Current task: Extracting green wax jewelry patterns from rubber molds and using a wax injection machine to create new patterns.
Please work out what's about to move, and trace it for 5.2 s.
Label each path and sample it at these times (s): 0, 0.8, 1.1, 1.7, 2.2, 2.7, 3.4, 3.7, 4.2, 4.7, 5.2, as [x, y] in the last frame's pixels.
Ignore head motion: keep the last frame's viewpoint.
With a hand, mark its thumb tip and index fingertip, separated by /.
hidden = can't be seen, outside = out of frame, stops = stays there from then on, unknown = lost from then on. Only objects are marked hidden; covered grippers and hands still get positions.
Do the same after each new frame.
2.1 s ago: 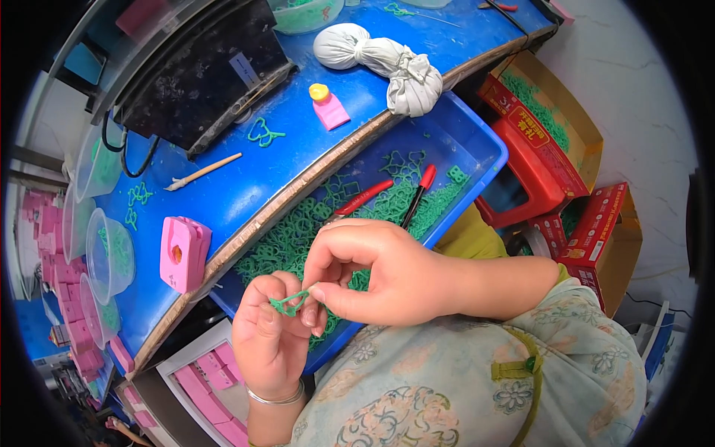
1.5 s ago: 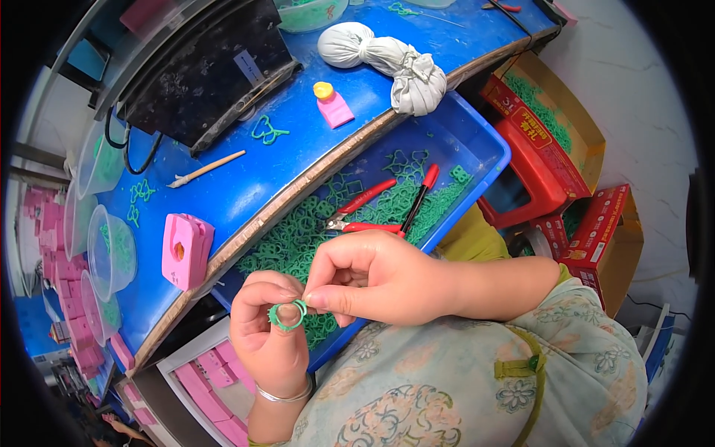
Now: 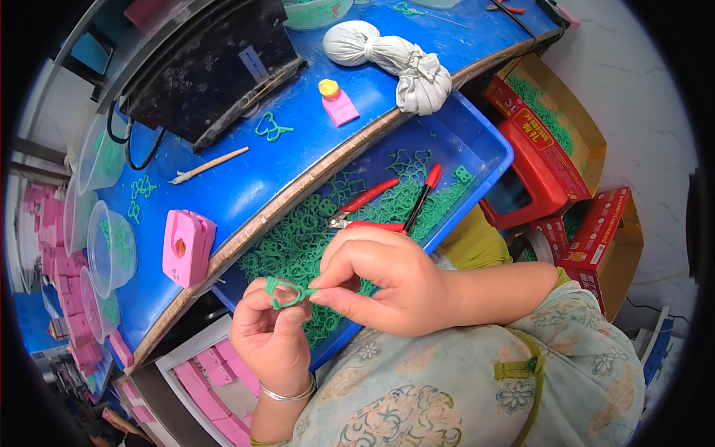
green wax ring pattern: [286, 293] [289, 289] [286, 297] [284, 298] [292, 303] [295, 307] [303, 310] [305, 297] [307, 294] outside hidden
pink rubber mold: [188, 248] [188, 248] [188, 248] [188, 248] [188, 248] [188, 248] [188, 248] [188, 248] [188, 248] [204, 279] [243, 323]
white cloth powder pouch: [389, 58] [389, 58] [389, 58] [389, 58] [389, 58] [389, 58] [389, 58] [389, 58] [389, 58] [389, 58] [363, 58]
left hand: [295, 310]/[279, 290] [261, 316]/[229, 268] [298, 309]/[289, 283] [301, 305]/[290, 298] [315, 306]/[295, 296] [311, 307]/[291, 288] [327, 309]/[303, 286] [314, 306]/[292, 290] [319, 307]/[291, 294] [226, 279]/[192, 262] [265, 322]/[249, 283]
right hand: [325, 300]/[326, 288] [329, 297]/[330, 285] [328, 304]/[328, 291] [328, 305]/[331, 294] [324, 302]/[328, 287] [323, 306]/[321, 289] [327, 314]/[318, 294] [324, 305]/[319, 290] [321, 311]/[314, 295] [422, 29]/[429, 25] [363, 33]/[387, 20]

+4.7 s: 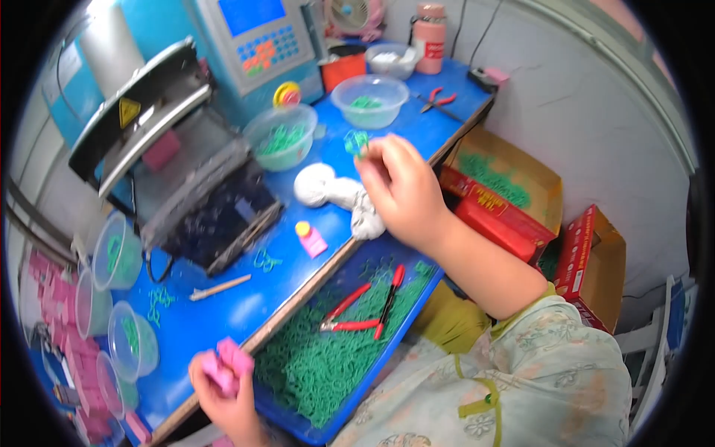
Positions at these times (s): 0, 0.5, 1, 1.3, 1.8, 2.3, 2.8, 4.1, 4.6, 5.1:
pink rubber mold: [226, 368] [260, 399] [269, 356] [277, 386] [291, 391] [317, 371] [308, 374] [300, 366] [297, 361] [296, 369]
pink mold core with yellow tip: [311, 239] [311, 239] [311, 239] [311, 239] [311, 239] [308, 243] [302, 371] [306, 366] hidden hidden
white cloth powder pouch: [341, 194] [328, 191] [309, 387] [348, 333] [360, 162] [366, 164] stops
left hand: [242, 369]/[213, 355] [277, 399]/[262, 371] [295, 364]/[286, 350] [220, 368]/[265, 357] [259, 379]/[300, 366] [318, 372]/[299, 350] [301, 379]/[290, 360] [303, 370]/[295, 356] [281, 373]/[284, 338] [309, 387]/[284, 357]
right hand: [364, 168]/[369, 163] [325, 172]/[342, 155] [340, 388]/[311, 358] [363, 366]/[346, 340] [361, 193]/[374, 180] [320, 247]/[323, 231] [340, 370]/[314, 360] [313, 360]/[302, 347] [316, 365]/[304, 337] [317, 379]/[303, 347]

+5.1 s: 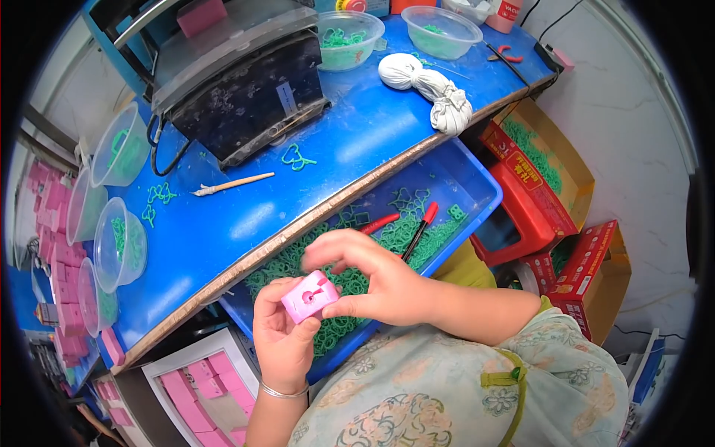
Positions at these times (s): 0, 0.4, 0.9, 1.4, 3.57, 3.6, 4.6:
pink rubber mold: [309, 297] [307, 313] [194, 250] [145, 283] [204, 11] [204, 11] hidden
pink rubber mold: [201, 17] [201, 17] [201, 17] [201, 17] [212, 244] [212, 245] [190, 255]
clear plastic sliding sheet: [230, 41] [230, 41] [227, 64] [277, 172] [226, 41] [224, 39] [217, 70]
left hand: [315, 322]/[291, 281] [332, 333]/[299, 283] [227, 283]/[177, 229] [190, 298]/[112, 256] [229, 246]/[175, 222] unknown
right hand: [325, 313]/[316, 272] [327, 328]/[307, 291] [280, 15]/[251, 65] [396, 189]/[319, 197] [318, 5]/[274, 23] [316, 3]/[278, 22] [255, 31]/[261, 67]

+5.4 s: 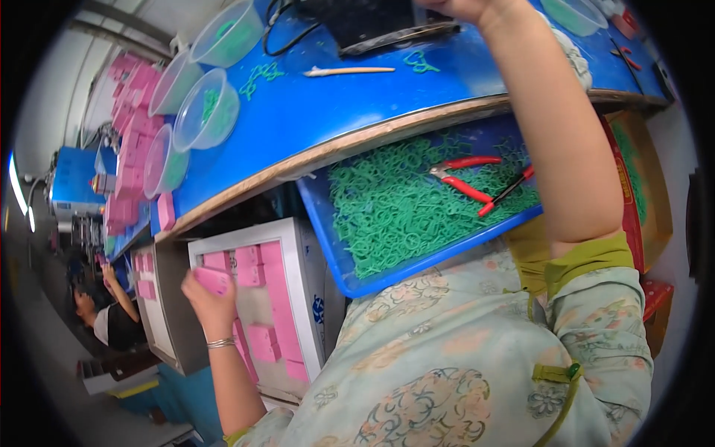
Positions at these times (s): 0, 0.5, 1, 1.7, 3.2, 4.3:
pink rubber mold: [264, 342] [260, 343] [261, 262] [416, 199] [389, 189] [344, 179]
left hand: [231, 280]/[193, 268] [268, 327]/[233, 312] [281, 277]/[257, 251] [404, 248]/[376, 195] [388, 214]/[360, 176] [256, 179]/[339, 175]
right hand: outside outside [345, 200]/[348, 197] [377, 220]/[394, 247] [458, 148]/[441, 187] [396, 249]/[395, 219]

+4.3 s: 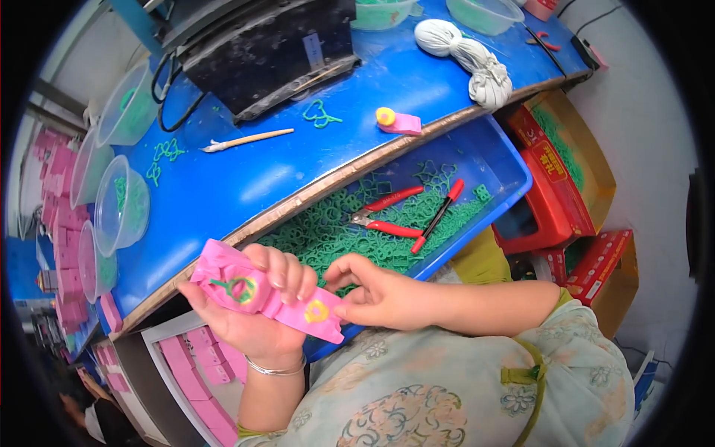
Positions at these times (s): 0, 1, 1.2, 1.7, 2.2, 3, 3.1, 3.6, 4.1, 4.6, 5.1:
pink rubber mold: [259, 293] [297, 302] [296, 307] [297, 300] [303, 292] [308, 303] [310, 299] [294, 274] [327, 329] stops
green wax ring pattern: [237, 289] [297, 314] [290, 304] [294, 295] [301, 296] [314, 298] [316, 297] [314, 306] [311, 315] stops
left hand: [179, 287]/[257, 263] [226, 271]/[277, 259] [227, 267]/[288, 268] [230, 263]/[277, 241] [250, 263]/[290, 232] [258, 274]/[283, 233] [262, 275]/[287, 235] [323, 279]/[283, 232] [267, 286]/[308, 241] [263, 280]/[308, 232] [255, 290]/[299, 237]
right hand: [337, 311]/[328, 277] [318, 312]/[309, 297] [311, 283]/[306, 276] [317, 263]/[315, 269] [294, 281]/[298, 265] [322, 286]/[318, 265] [329, 287]/[323, 270] [309, 348]/[320, 333] [333, 316]/[316, 301] [330, 309]/[333, 298] [331, 316]/[333, 307]

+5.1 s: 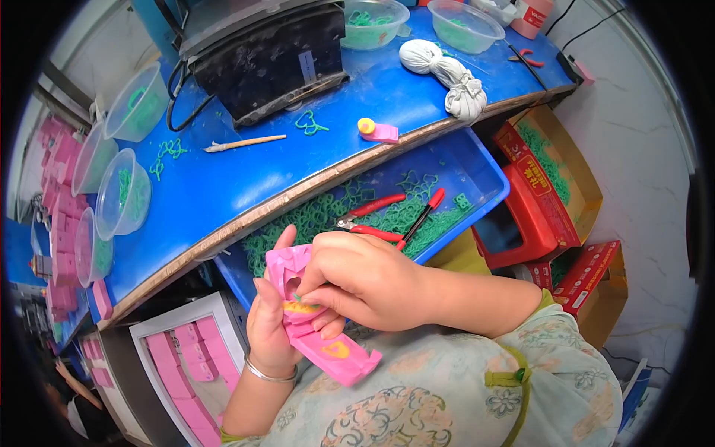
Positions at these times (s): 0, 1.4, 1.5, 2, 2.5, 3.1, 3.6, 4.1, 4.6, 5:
pink rubber mold: [313, 316] [216, 201] [216, 201] [216, 201] [216, 201] [197, 268] [301, 276] [326, 282] [342, 329] [330, 290]
pink mold core with yellow tip: [378, 131] [378, 131] [378, 131] [378, 131] [378, 131] [365, 143] [353, 167] [327, 272] [339, 308] [324, 280]
green wax ring pattern: [299, 299] [288, 262] [286, 262] [301, 283] [329, 195] hidden hidden hidden hidden hidden
left hand: [245, 273]/[289, 232] [302, 270]/[298, 266] [301, 270]/[295, 267] [319, 277]/[307, 274] [288, 244]/[243, 208] [219, 261]/[203, 220] [308, 267]/[292, 238] [307, 283]/[314, 248] [345, 311]/[332, 288] [335, 292]/[321, 263]
right hand: [313, 300]/[315, 291] [335, 276]/[317, 242] [336, 277]/[322, 260] [329, 274]/[336, 286] [356, 195]/[359, 188] [382, 118]/[402, 110] [372, 168]/[370, 160] [355, 275]/[348, 258] [321, 285]/[341, 276] [304, 257]/[315, 245]

